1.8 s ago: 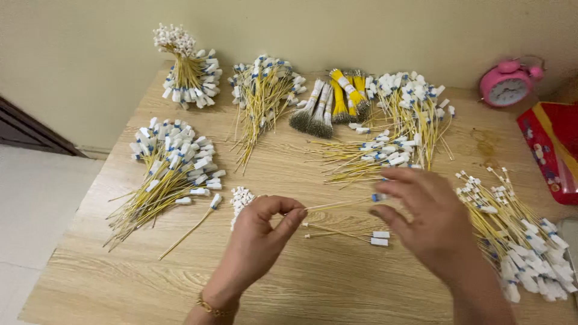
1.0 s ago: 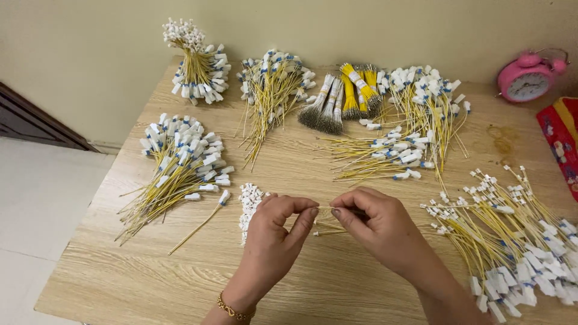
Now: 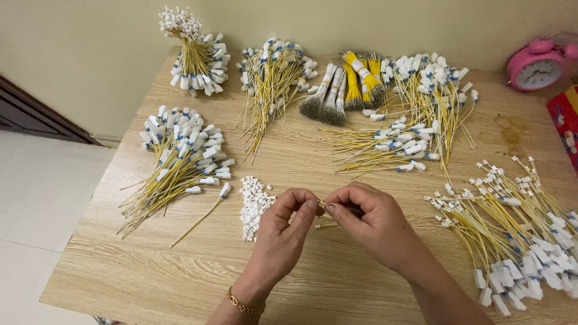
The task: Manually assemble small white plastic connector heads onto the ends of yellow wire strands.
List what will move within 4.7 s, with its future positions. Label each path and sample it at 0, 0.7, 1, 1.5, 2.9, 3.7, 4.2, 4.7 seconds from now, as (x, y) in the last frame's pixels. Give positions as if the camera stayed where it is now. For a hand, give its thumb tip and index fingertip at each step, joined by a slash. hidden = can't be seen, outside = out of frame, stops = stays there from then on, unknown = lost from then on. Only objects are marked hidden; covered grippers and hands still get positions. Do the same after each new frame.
yellow wire strand with white and blue plug: (327, 206) (349, 210) (350, 210) (348, 214) (349, 218) (349, 218) (352, 221) (343, 220)
small white connector head: hidden hidden hidden (320, 208) (324, 216) stops
left hand: (316, 205)/(321, 208) (282, 209)/(278, 204) (280, 205)/(278, 201) (318, 211)/(316, 202) (321, 216)/(324, 209) (316, 217)/(323, 213) (319, 220)/(326, 215) (320, 220)/(324, 215)
right hand: (331, 211)/(329, 212) (335, 213)/(333, 213) (333, 215)/(333, 214) (333, 219)/(337, 223) (334, 222)/(339, 227) (333, 224)/(334, 226) (336, 229)/(339, 230) (340, 224)/(340, 229)

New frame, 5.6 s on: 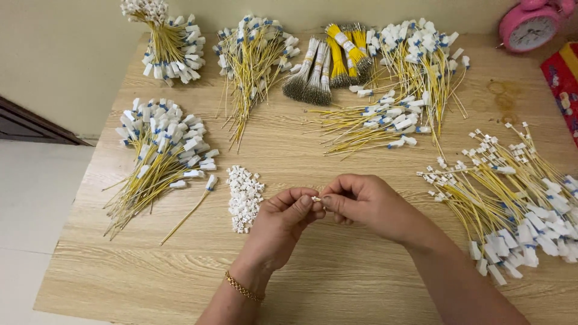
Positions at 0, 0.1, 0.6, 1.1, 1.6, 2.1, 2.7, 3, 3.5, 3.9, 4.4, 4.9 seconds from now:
yellow wire strand with white and blue plug: (331, 200) (330, 200) (353, 202) (354, 202) (354, 202) hidden hidden hidden hidden hidden hidden hidden
yellow wire strand with white and blue plug: hidden hidden hidden (374, 143) (360, 184) (339, 193) (338, 188) (339, 190) (342, 192) (346, 196) (341, 200) (339, 205)
left hand: (307, 198)/(314, 195) (307, 199)/(313, 195) (317, 204)/(318, 197) (317, 196)/(315, 184) (321, 195)/(322, 200) (310, 199)/(310, 197) (305, 197)/(308, 191) (303, 194)/(303, 190) (298, 201)/(293, 184) (290, 217)/(285, 219) (303, 210)/(306, 200) (304, 211)/(302, 200)
right hand: (327, 203)/(322, 205) (328, 201)/(324, 203) (353, 162)/(349, 165) (385, 149)/(388, 154) (390, 194)/(379, 187) (320, 198)/(318, 195) (326, 192)/(324, 193) (325, 195)/(324, 197) (321, 195)/(322, 196) (323, 200)/(322, 201) (325, 208)/(323, 211) (323, 213)/(323, 215)

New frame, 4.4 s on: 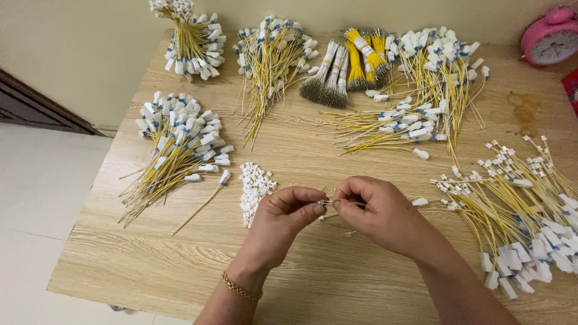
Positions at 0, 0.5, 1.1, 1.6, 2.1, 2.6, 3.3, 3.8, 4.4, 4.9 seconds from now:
yellow wire strand with white and blue plug: (358, 202) (356, 207) (359, 208) (359, 205) (358, 207) (358, 206) (357, 203) (374, 208) hidden hidden
yellow wire strand with white and blue plug: hidden hidden hidden hidden hidden hidden hidden hidden (371, 190) (354, 184)
left hand: (319, 210)/(322, 199) (319, 211)/(318, 200) (323, 218)/(324, 207) (322, 214)/(325, 204) (320, 210)/(323, 201) (325, 211)/(327, 202) (323, 212)/(327, 205) (330, 212)/(332, 200) (377, 206)/(371, 176) (318, 194)/(320, 198)
right hand: (341, 209)/(338, 212) (340, 213)/(339, 215) (344, 216)/(342, 218) (340, 211)/(344, 214) (339, 213)/(343, 214) (341, 211)/(342, 214) (342, 210)/(341, 211) (419, 154)/(428, 156) (394, 194)/(400, 185) (388, 187)/(389, 170)

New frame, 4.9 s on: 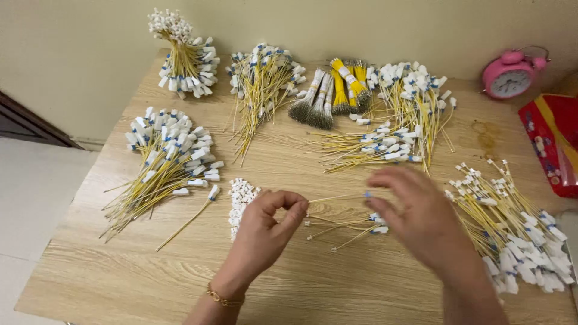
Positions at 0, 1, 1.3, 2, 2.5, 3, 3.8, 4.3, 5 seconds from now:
yellow wire strand with white and blue plug: (339, 198) (338, 208) (336, 210) (348, 207) (346, 208) (344, 210) (342, 213) (342, 215) (343, 219)
small white connector head: hidden hidden hidden hidden hidden (302, 202) (310, 210) (311, 212) (313, 215)
left hand: (305, 207)/(307, 211) (307, 210)/(311, 206) (307, 212)/(311, 211) (285, 216)/(278, 191) (289, 203)/(285, 199) (304, 204)/(304, 198) (308, 216)/(311, 206) (311, 219)/(313, 207) (313, 222)/(314, 213)
right hand: (369, 201)/(370, 185) (324, 211)/(319, 211) (323, 214)/(318, 213) (332, 209)/(328, 208) (330, 211)/(327, 212) (330, 214)/(327, 216) (331, 219)/(328, 221) (328, 221)/(329, 224) (323, 226)/(328, 228)

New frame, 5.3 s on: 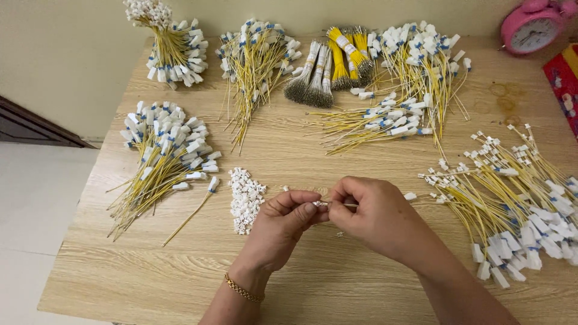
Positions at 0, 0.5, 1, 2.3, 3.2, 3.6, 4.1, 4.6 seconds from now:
yellow wire strand with white and blue plug: (349, 205) (350, 204) (349, 206) (342, 201) (348, 202) (351, 198) (353, 222) (353, 222)
yellow wire strand with white and blue plug: hidden hidden hidden hidden hidden hidden (359, 126) (349, 140)
small white connector head: (316, 204) (320, 203) (322, 203) (314, 199) (321, 203) (323, 200) (308, 217) (308, 217)
left hand: (312, 207)/(317, 199) (317, 209)/(319, 201) (319, 208)/(321, 201) (309, 204)/(312, 194) (315, 207)/(319, 201) (317, 206)/(322, 200) (335, 224)/(338, 202) (381, 286)/(387, 273)
right hand: (333, 212)/(333, 215) (333, 210)/(333, 215) (333, 212)/(335, 213) (329, 207)/(333, 203) (333, 207)/(330, 209) (337, 192)/(337, 195) (398, 129)/(396, 120) (383, 161)/(371, 162)

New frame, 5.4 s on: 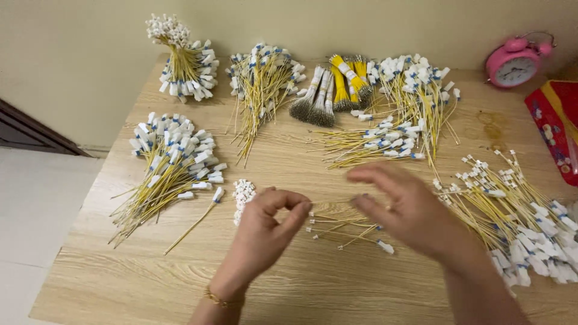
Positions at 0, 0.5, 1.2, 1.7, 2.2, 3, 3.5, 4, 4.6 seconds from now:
small white connector head: hidden hidden hidden hidden (300, 204) (308, 212) (310, 212) stops
left hand: (309, 210)/(310, 213) (313, 214)/(316, 213) (301, 208)/(305, 210) (287, 202)/(286, 199) (301, 211)/(306, 199) (304, 212)/(311, 209) (304, 214)/(310, 209) (306, 214)/(312, 209) (308, 214)/(316, 209)
right hand: (357, 203)/(350, 181) (326, 210)/(322, 211) (321, 213)/(320, 211) (324, 210)/(322, 212) (326, 213)/(323, 217) (325, 217)/(324, 221) stops

